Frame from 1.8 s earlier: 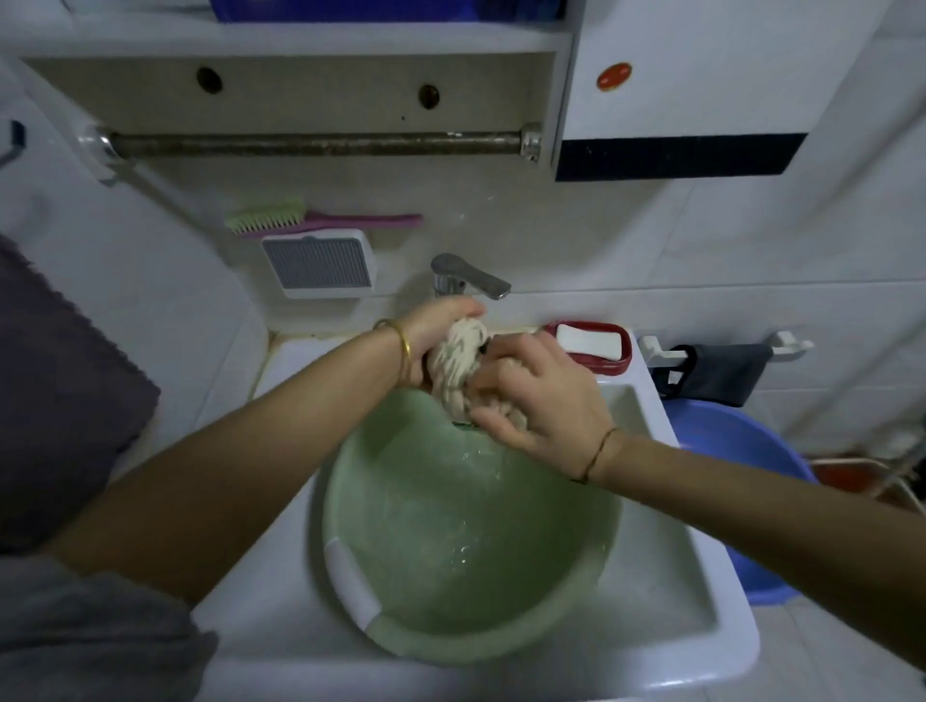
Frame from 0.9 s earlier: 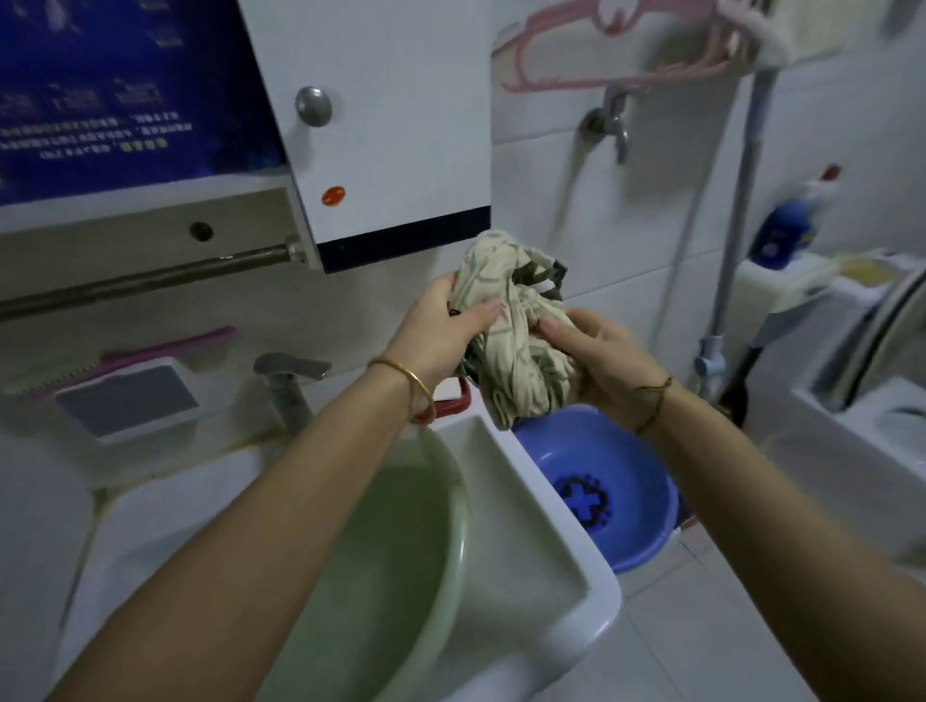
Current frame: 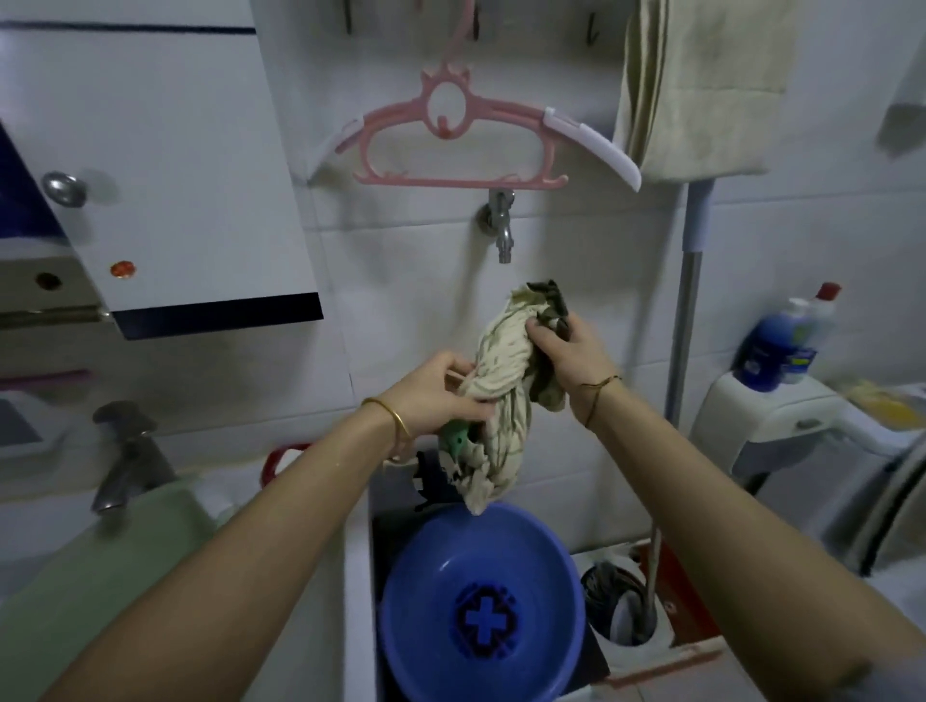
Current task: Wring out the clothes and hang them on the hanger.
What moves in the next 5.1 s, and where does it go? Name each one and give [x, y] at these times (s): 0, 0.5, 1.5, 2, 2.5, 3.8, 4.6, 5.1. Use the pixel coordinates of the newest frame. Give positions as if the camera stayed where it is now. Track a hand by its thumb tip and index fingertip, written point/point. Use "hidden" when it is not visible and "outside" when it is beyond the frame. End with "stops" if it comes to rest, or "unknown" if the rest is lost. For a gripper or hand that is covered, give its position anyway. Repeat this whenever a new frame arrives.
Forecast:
beige patterned T-shirt: [501, 391] [473, 388] [515, 392] [505, 429] [516, 376] [511, 449] [509, 506] [492, 492]
pink plastic hanger: [451, 127] [451, 127] [451, 127] [451, 127] [449, 124] [489, 168] [620, 218] [639, 216]
left hand: [497, 409]/[485, 378] [458, 258]/[459, 281] [428, 226]/[441, 219] [398, 211]/[424, 219] [398, 206]/[419, 201] [497, 155]/[523, 202] [516, 267]/[533, 243] [521, 264]/[534, 249]
right hand: [528, 323]/[525, 317] [488, 331]/[509, 324] [566, 217]/[573, 233] [570, 229]/[570, 249] [573, 151]/[587, 113] [551, 266]/[546, 281] [605, 263]/[601, 256] [628, 258]/[621, 250]

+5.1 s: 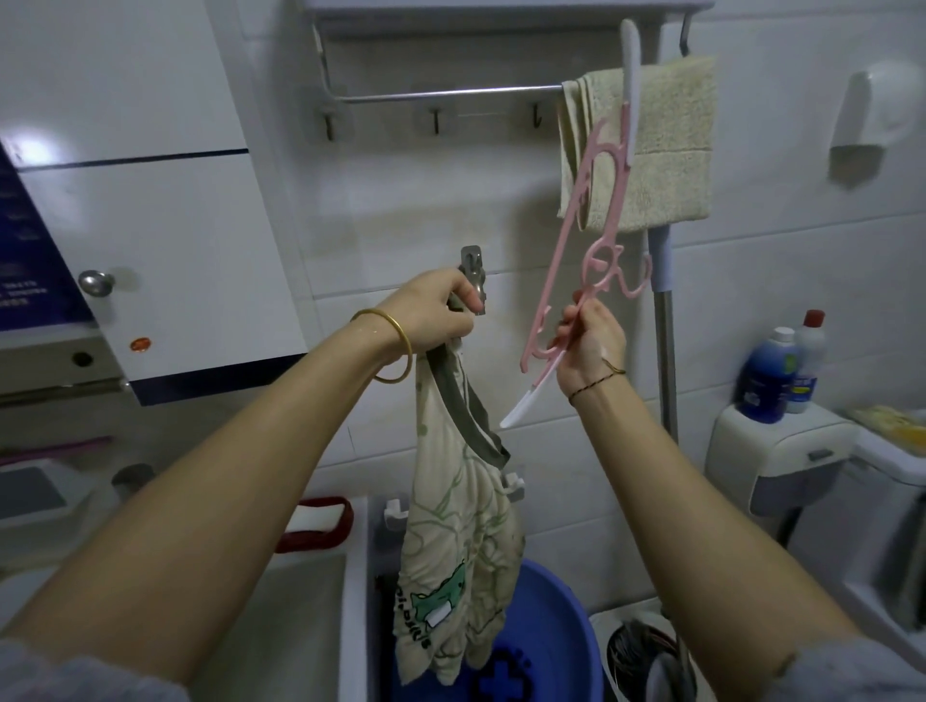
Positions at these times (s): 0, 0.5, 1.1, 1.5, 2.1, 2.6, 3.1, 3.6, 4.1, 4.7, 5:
beige patterned T-shirt: [457, 528] [457, 543] [451, 510] [459, 494] [468, 488] [479, 489] [493, 486] [492, 509] [489, 505] [470, 481] [475, 479]
pink plastic hanger: [590, 265] [517, 297] [480, 341] [474, 358] [502, 357] [517, 346] [537, 346] [505, 354] [503, 355] [482, 311] [479, 308]
left hand: [472, 316]/[483, 301] [468, 299]/[463, 287] [429, 256]/[436, 259] [387, 271]/[391, 264] [354, 290]/[361, 290] [355, 319]/[370, 312] [353, 345]/[375, 340] [363, 306]/[370, 311] [434, 354]/[435, 332] [407, 312]/[408, 304] [404, 306]/[410, 306]
right hand: [582, 302]/[572, 296] [509, 335]/[500, 335] [488, 371]/[481, 380] [488, 381]/[485, 383] [524, 350]/[518, 346] [550, 313]/[541, 318] [564, 316]/[558, 325] [518, 320]/[519, 332] [523, 326]/[520, 338] [549, 337]/[551, 319] [547, 309]/[555, 312]

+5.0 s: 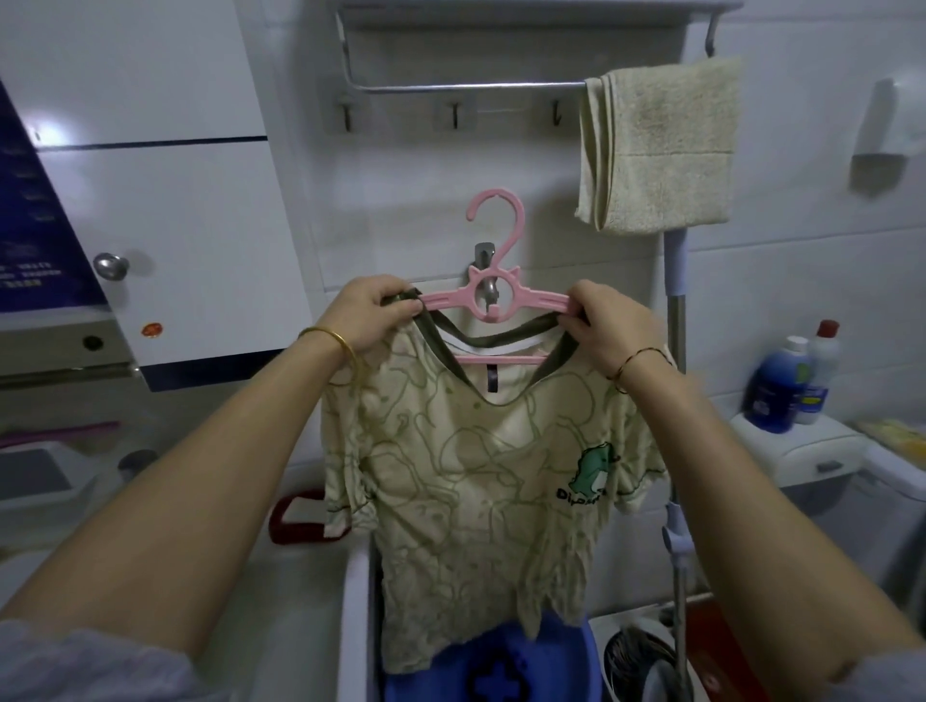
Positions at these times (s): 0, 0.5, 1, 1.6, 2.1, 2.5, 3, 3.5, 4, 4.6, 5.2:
beige patterned T-shirt: [485, 478] [529, 492] [524, 477] [512, 488] [485, 487] [484, 470] [501, 407] [495, 383] [496, 393] [480, 388] [487, 374]
pink plastic hanger: [493, 305] [513, 307] [517, 307] [513, 310] [504, 312] [483, 293] [477, 174] [473, 165] [464, 190] [464, 221] [464, 221]
left hand: [418, 301]/[424, 301] [392, 295]/[380, 321] [315, 313]/[335, 301] [427, 323]/[424, 311] [419, 304]/[408, 297] [399, 295]/[388, 290] [391, 224]/[360, 186] [414, 253]/[400, 218] [425, 270]/[429, 239] [459, 309]/[461, 274] [485, 383]/[479, 359]
right hand: [563, 309]/[571, 311] [602, 308]/[585, 297] [613, 307]/[591, 293] [603, 323]/[578, 302] [581, 336]/[591, 335] [564, 304]/[569, 296] [558, 172]/[563, 172] [555, 170]/[551, 173] [540, 200]/[540, 178] [562, 284]/[565, 270] [537, 398]/[556, 404]

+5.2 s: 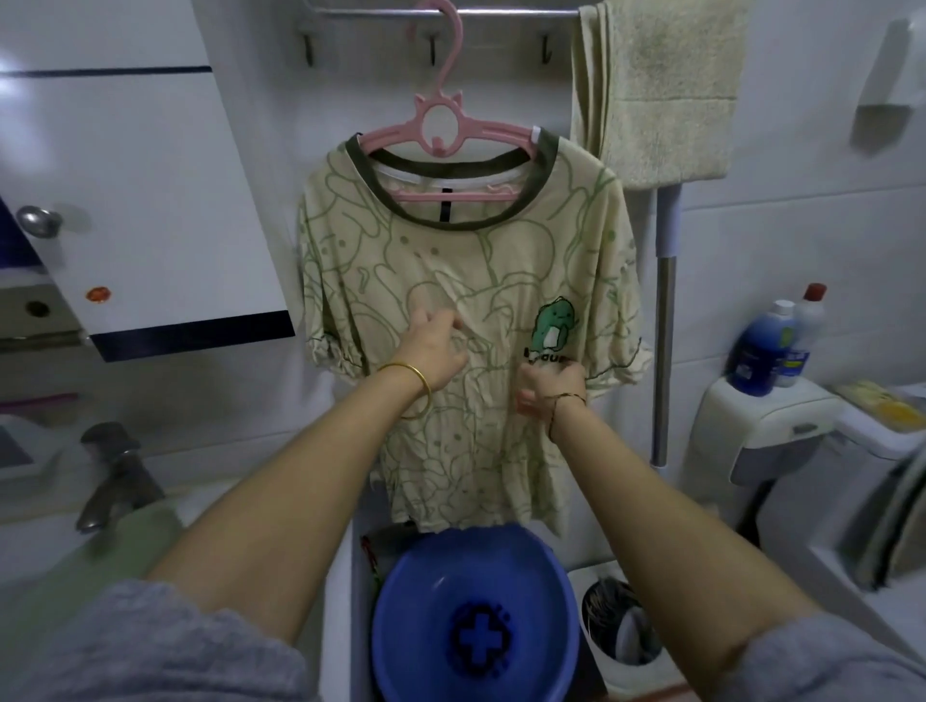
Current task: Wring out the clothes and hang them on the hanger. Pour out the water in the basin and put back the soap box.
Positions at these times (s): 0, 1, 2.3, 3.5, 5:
light green basin: [94, 579] [94, 579] [14, 685] [81, 649] [68, 684]
left hand: [467, 350]/[461, 324] [346, 512]/[350, 490] [130, 539]/[166, 472] [83, 498]/[121, 470] [69, 610]/[103, 601]
right hand: [521, 365]/[541, 370] [386, 515]/[387, 499] [182, 573]/[214, 507] [65, 521]/[100, 471] [186, 562]/[223, 551]

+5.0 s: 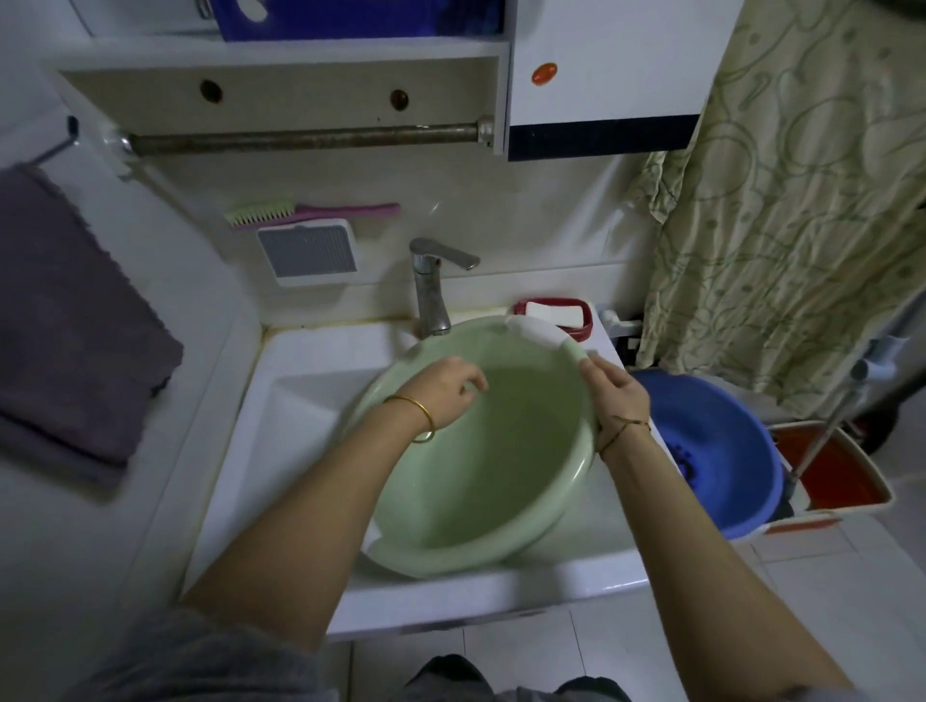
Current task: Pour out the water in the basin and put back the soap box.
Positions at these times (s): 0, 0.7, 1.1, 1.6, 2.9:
red soap box with white soap: [554, 318] [554, 318] [555, 314] [570, 284] [152, 23]
left hand: [463, 392]/[478, 389] [505, 317]/[517, 304] [507, 314]/[501, 305] [521, 304]/[507, 279] [105, 54]/[4, 8]
right hand: [580, 362]/[586, 359] [603, 319]/[603, 320] [596, 311]/[587, 330] [621, 288]/[602, 293] [222, 35]/[220, 43]

